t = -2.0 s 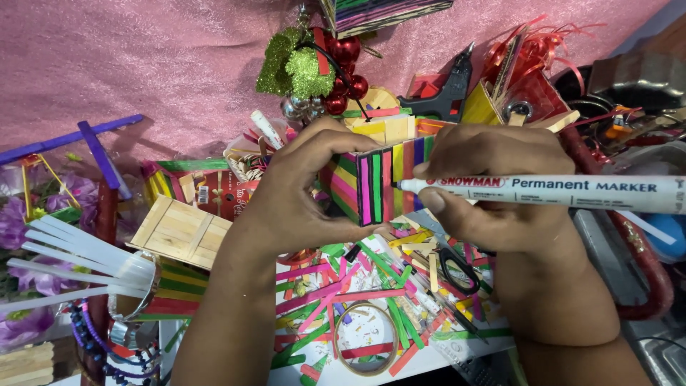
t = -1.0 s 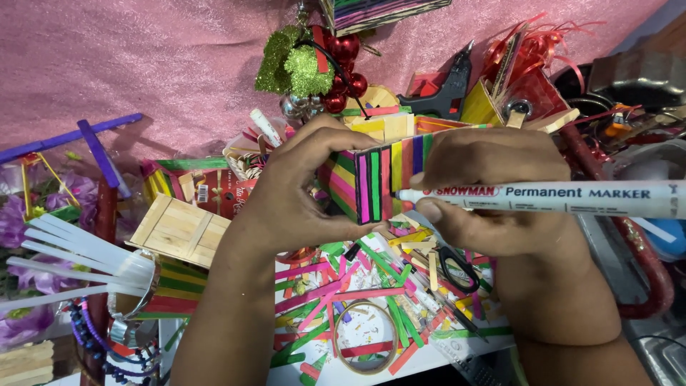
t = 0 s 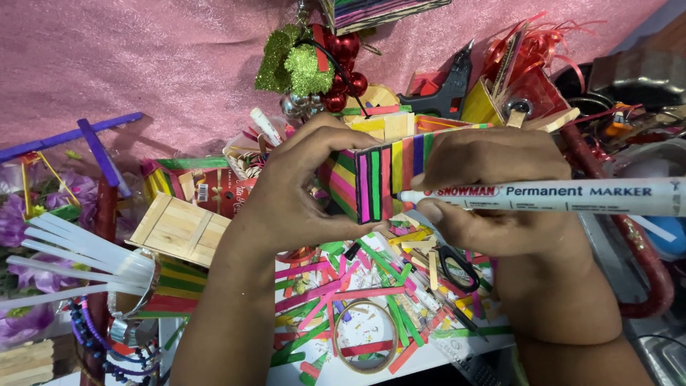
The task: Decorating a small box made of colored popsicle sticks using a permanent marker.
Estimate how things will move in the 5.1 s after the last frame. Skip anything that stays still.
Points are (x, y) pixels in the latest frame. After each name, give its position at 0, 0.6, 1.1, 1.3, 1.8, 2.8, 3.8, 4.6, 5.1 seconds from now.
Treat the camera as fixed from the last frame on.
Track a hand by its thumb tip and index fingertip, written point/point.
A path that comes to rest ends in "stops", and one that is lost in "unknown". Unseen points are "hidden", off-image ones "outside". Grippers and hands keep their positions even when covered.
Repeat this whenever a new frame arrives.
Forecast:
white Snowman permanent marker: (539, 195) (538, 198) (536, 204) (535, 205) (534, 209) (530, 209) (537, 202) (549, 177) (557, 165)
right hand: (416, 199)/(434, 192) (412, 202)/(439, 203) (412, 213)/(425, 208) (414, 216)/(419, 207) (408, 223)/(422, 213) (407, 230)/(415, 211) (414, 213)/(423, 206) (425, 181)/(440, 164) (430, 160)/(440, 146)

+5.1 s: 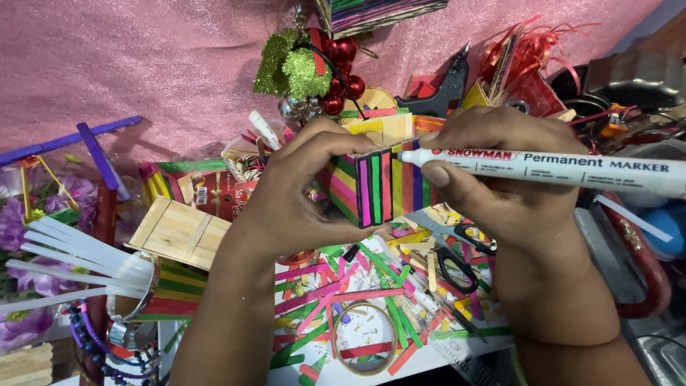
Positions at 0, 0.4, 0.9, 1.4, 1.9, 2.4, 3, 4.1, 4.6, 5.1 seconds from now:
white Snowman permanent marker: (551, 167) (550, 167) (547, 175) (548, 174) (549, 174) (542, 180) (540, 188) (529, 207) (526, 210) (525, 212)
right hand: (426, 163)/(436, 148) (425, 162)/(433, 140) (417, 171)/(429, 150) (419, 169)/(431, 154) (422, 166)/(429, 148) (418, 180)/(432, 169) (411, 192)/(425, 173) (403, 222)/(410, 207) (402, 227)/(409, 214) (401, 233)/(404, 211)

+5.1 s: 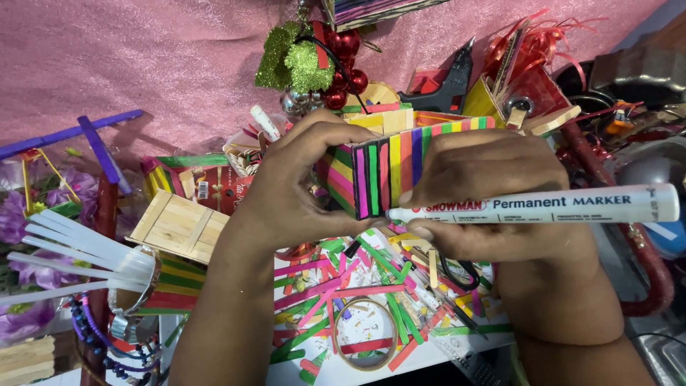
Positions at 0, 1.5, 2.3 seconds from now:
white Snowman permanent marker: (532, 207) (547, 182) (565, 164)
right hand: (405, 228)/(409, 206) (417, 190)/(431, 172) (432, 157)/(442, 139)

